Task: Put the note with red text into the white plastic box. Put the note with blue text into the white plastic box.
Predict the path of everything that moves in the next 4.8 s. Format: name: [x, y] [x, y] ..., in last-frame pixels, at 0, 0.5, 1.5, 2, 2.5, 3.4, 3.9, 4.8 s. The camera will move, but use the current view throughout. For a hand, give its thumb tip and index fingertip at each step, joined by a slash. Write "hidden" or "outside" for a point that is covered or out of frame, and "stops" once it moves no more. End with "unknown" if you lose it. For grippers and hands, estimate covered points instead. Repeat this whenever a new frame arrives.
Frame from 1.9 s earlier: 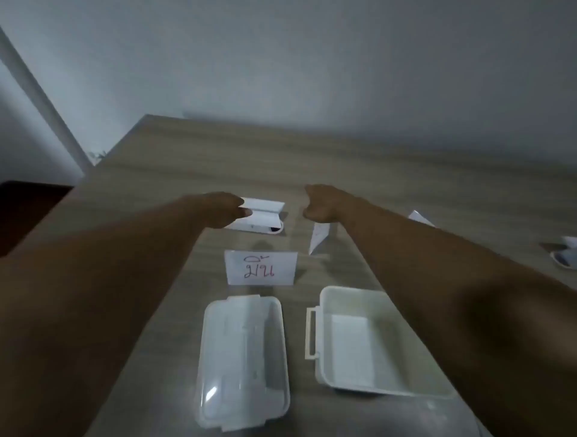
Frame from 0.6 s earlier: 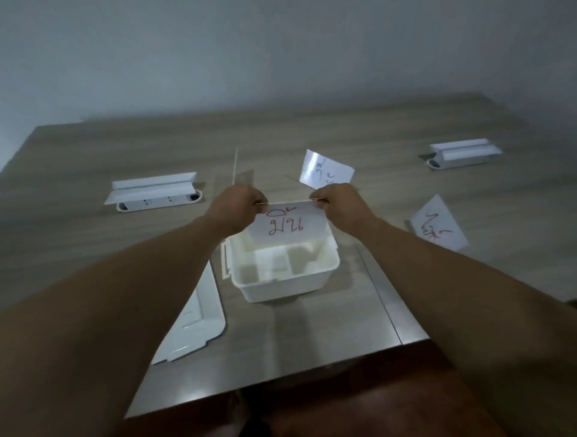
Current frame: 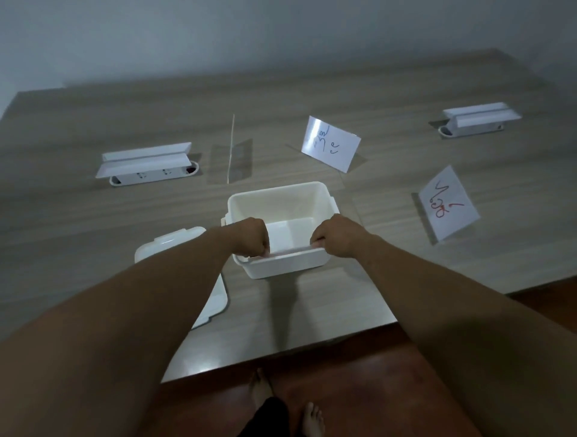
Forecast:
white note with red text: [447, 203] [447, 203] [452, 197] [400, 166] [297, 199] [289, 253] stops
white note with blue text: [330, 144] [330, 144] [330, 144] [330, 144] [330, 144] [330, 144] [329, 144] [303, 135]
left hand: [265, 253]/[264, 253] [298, 192]/[286, 201] [416, 182]/[410, 174] [406, 141]/[399, 135] [278, 183]/[279, 181] [273, 203]/[262, 218] [298, 137]/[286, 138] [284, 122]/[273, 103]
right hand: [317, 242]/[312, 243] [361, 201]/[361, 206] [477, 207]/[473, 206] [438, 156]/[433, 152] [329, 180]/[325, 175] [315, 191]/[315, 198] [355, 133]/[351, 129] [335, 103]/[326, 103]

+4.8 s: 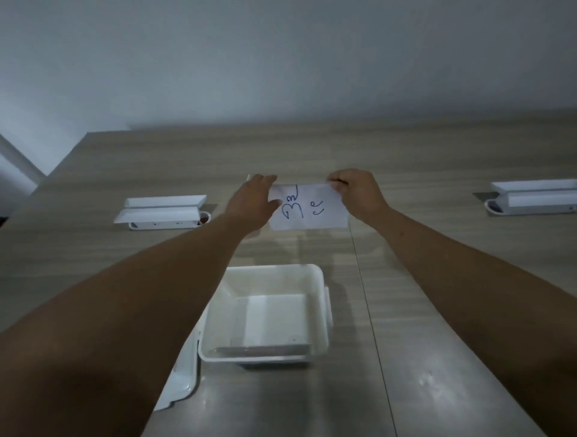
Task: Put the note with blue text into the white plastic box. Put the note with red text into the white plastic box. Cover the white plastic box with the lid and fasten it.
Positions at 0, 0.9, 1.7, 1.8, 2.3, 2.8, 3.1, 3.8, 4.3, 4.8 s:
white note with blue text: [307, 206] [258, 331] [264, 348] [264, 348] [264, 348] [264, 348] [264, 348] [264, 348] hidden hidden
white note with red text: [242, 203] [242, 203] [242, 203] [242, 203] [239, 205] [238, 203] [227, 200] [257, 317] [254, 347] [226, 355]
left hand: [279, 200]/[272, 177] [221, 325]/[227, 325] [215, 268]/[219, 272] [203, 251]/[201, 258] [177, 215]/[179, 218] [184, 212]/[188, 214] [191, 171]/[187, 166] [221, 309]/[223, 300] [221, 337]/[228, 336] [118, 324]/[122, 333]
right hand: [339, 182]/[332, 180] [289, 318]/[282, 312] [278, 275]/[278, 280] [267, 254]/[266, 259] [233, 211]/[242, 216] [246, 213]/[242, 211] [251, 208]/[248, 198] [290, 305]/[283, 296] [292, 336]/[295, 336] [194, 304]/[192, 299]

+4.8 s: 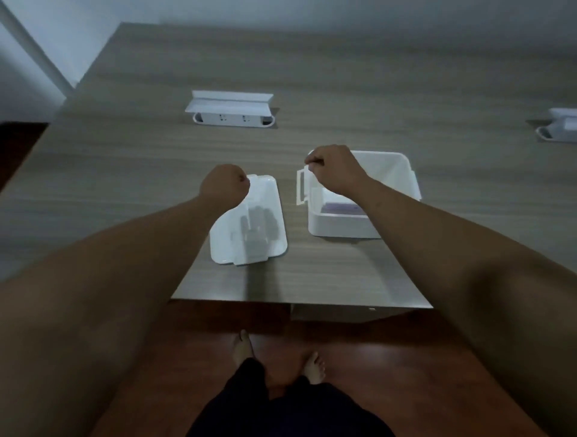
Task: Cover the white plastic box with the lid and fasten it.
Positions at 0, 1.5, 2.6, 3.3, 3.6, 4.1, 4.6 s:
white plastic box lid: [248, 221] [292, 105] [359, 176] [356, 183] stops
left hand: [241, 180]/[241, 191] [252, 137]/[267, 120] [312, 177]/[300, 195] [315, 184]/[305, 190] [315, 184]/[304, 192] [326, 186]/[313, 180] [350, 170]/[335, 150]
right hand: [315, 165]/[307, 164] [326, 109]/[326, 105] [412, 175]/[419, 194] [405, 180]/[403, 192] [405, 186]/[402, 193] [408, 188]/[407, 186] [413, 176]/[411, 179]

